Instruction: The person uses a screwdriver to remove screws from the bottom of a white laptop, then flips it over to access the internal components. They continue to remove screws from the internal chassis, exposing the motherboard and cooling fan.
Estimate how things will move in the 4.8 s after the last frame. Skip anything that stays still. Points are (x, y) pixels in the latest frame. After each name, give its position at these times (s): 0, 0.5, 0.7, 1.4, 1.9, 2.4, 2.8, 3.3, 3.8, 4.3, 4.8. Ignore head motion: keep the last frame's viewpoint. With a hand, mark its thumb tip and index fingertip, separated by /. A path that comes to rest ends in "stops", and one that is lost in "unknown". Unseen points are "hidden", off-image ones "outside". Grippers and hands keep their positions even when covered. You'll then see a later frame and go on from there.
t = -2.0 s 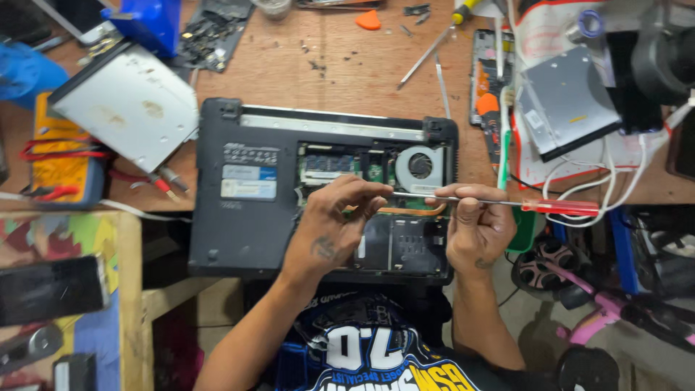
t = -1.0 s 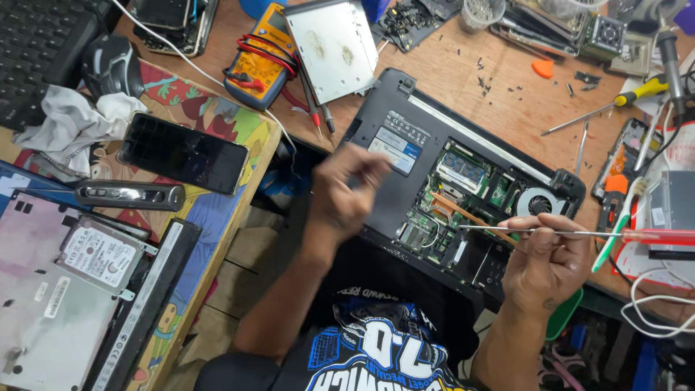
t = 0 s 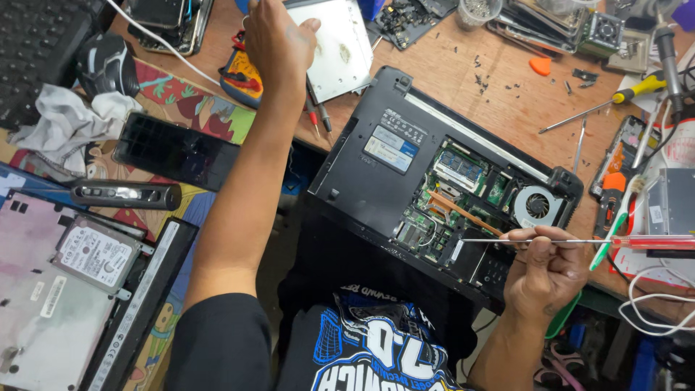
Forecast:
red-handled screwdriver: (581, 241) (625, 237) (675, 201) (573, 64) (575, 75) (581, 85) (631, 151) (632, 183) (630, 181) (599, 55) (578, 52)
silver optical drive with brown stains: (330, 48) (328, 58) (320, 64) stops
left hand: (317, 22)/(280, 0) (330, 51)/(291, 12) (375, 119)/(369, 94) (443, 204)/(445, 189) (441, 204)/(443, 185) (440, 199)/(442, 180) (458, 181)/(455, 157) (480, 186)/(483, 180) (482, 184)/(481, 188) (470, 91)/(463, 90) (459, 81)/(458, 78)
right hand: (543, 242)/(543, 233) (573, 221)/(587, 221) (605, 178)/(620, 182) (529, 71)/(541, 64) (528, 87)/(541, 82) (532, 96)/(543, 90) (580, 145)/(602, 145) (568, 181)/(586, 179) (564, 183)/(582, 178) (552, 54)/(561, 54) (535, 55)/(545, 52)

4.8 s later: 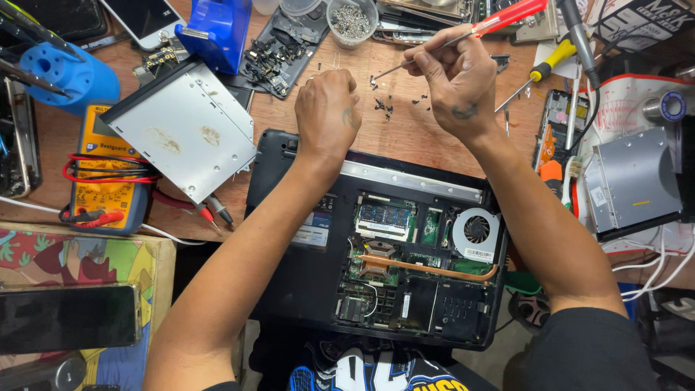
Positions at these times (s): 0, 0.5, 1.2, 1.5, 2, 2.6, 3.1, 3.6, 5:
red-handled screwdriver: (460, 39) (462, 40) (506, 52) (502, 103) (451, 180) (391, 240) (353, 263) (338, 270) (317, 233)
left hand: (353, 94)/(349, 91) (354, 94)/(349, 90) (370, 97)/(371, 93) (355, 141)/(351, 132) (330, 217)/(320, 208) (301, 277)/(291, 274) (271, 279)/(256, 286) (264, 290)/(242, 294) (260, 274)/(237, 269)
right hand: (418, 52)/(427, 46) (420, 52)/(430, 45) (447, 62)/(465, 56) (455, 110)/(477, 93) (400, 192)/(421, 180) (347, 263)/(341, 243) (314, 273)/(312, 255) (305, 278)/(316, 258) (282, 252)/(284, 238)

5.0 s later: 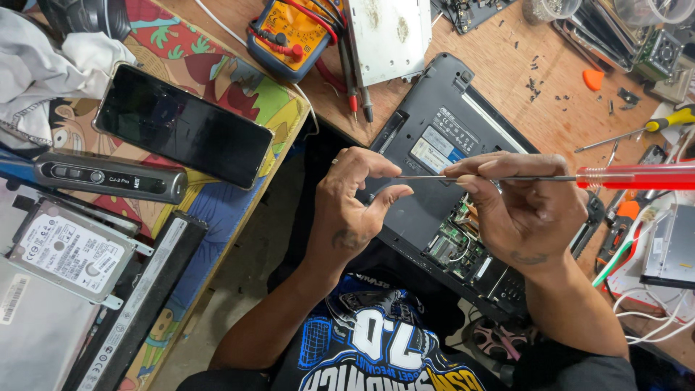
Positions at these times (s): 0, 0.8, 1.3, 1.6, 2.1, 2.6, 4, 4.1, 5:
red-handled screwdriver: (548, 177) (466, 144) (457, 145) (451, 159) (422, 163) (439, 143) (400, 168) (406, 173) (412, 172)
left hand: (408, 188)/(393, 171) (384, 191)/(364, 152) (384, 194)/(367, 154) (385, 192)/(368, 154) (376, 183)/(368, 152) (353, 160)/(363, 146) (365, 161)/(370, 152) (356, 152)/(360, 144) (352, 161)/(357, 153)
right hand: (472, 178)/(495, 166) (411, 158)/(418, 155) (403, 154)/(413, 150) (403, 166)/(406, 153) (385, 169)/(383, 162) (396, 162)/(389, 142) (417, 168)/(414, 161) (409, 176)/(415, 156) (436, 166)/(427, 125)

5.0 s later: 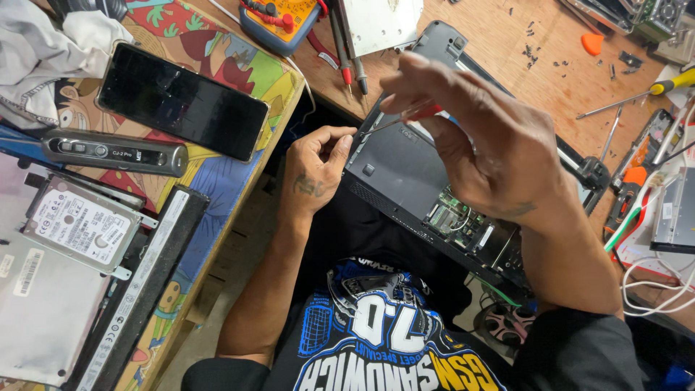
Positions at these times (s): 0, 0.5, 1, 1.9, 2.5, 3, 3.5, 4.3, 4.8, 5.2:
red-handled screwdriver: (407, 116) (401, 113) (401, 114) (408, 120) (412, 136) (403, 137) (409, 125) (402, 134) (402, 136) (609, 78)
right hand: (431, 112)/(419, 62) (405, 115)/(400, 90) (398, 127)/(421, 61) (420, 116)/(428, 78) (420, 109)/(418, 98) (398, 130)/(411, 108) (394, 131)/(428, 114) (383, 144)/(417, 124) (384, 148)/(414, 120) (634, 93)/(631, 78)

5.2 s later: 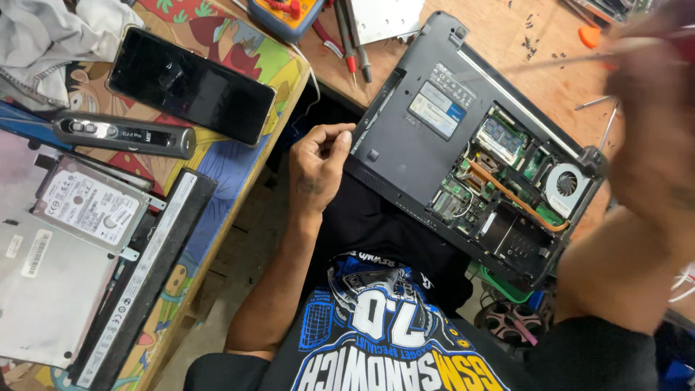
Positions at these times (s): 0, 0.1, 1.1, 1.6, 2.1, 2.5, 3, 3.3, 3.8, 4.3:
red-handled screwdriver: (603, 56) (608, 94) (542, 160) (563, 157) (533, 105) (479, 177) (457, 185) (458, 189) (523, 153) (553, 180)
silver optical drive with brown stains: (387, 15) (387, 15) (387, 15) (387, 15) (387, 15) (387, 15) (387, 15) (387, 15) (387, 15) outside
left hand: (347, 134)/(351, 128) (352, 132)/(353, 132) (335, 160)/(334, 159) (333, 171)/(330, 163) (337, 172)/(334, 176) (338, 179)/(344, 171) (347, 175)/(342, 147) (349, 168)/(346, 146) (339, 151)/(335, 157) outside
right hand: (627, 69)/(624, 55) (693, 97)/(667, 77) (533, 165)/(538, 151) (544, 157)/(550, 151) (520, 110)/(528, 100) (391, 220)/(406, 152) (391, 211)/(398, 157) (392, 210)/(395, 161) (498, 142)/(515, 121) (518, 168)/(536, 145)

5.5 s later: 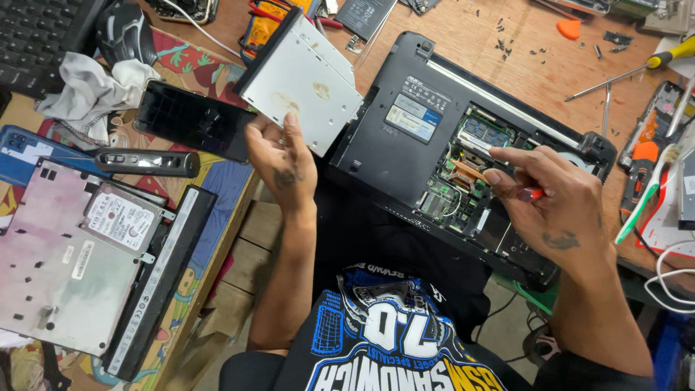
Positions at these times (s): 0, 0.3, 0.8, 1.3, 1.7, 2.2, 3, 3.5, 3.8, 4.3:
red-handled screwdriver: (531, 195) (527, 198) (511, 193) (506, 198) (506, 223) (499, 236) (507, 233) (509, 229) (520, 234) outside
silver optical drive with brown stains: (303, 84) (314, 97) (321, 107) (325, 116) (334, 119) (366, 114) (365, 124) hidden hidden hidden
left hand: (291, 115)/(276, 112) (310, 124)/(291, 123) (319, 136)/(288, 124) (295, 159)/(283, 161) (308, 95)/(293, 69) (351, 131)/(354, 112) (380, 147)/(356, 121) (377, 148)/(355, 129) (381, 160)/(357, 131) (425, 114)/(424, 81)
right hand: (491, 175)/(497, 150) (484, 178)/(490, 154) (469, 175)/(473, 152) (462, 187)/(469, 160) (432, 239)/(445, 189) (439, 245)/(439, 201) (432, 243)/(438, 200) (449, 249)/(448, 195) (450, 250)/(455, 194) (680, 120)/outside

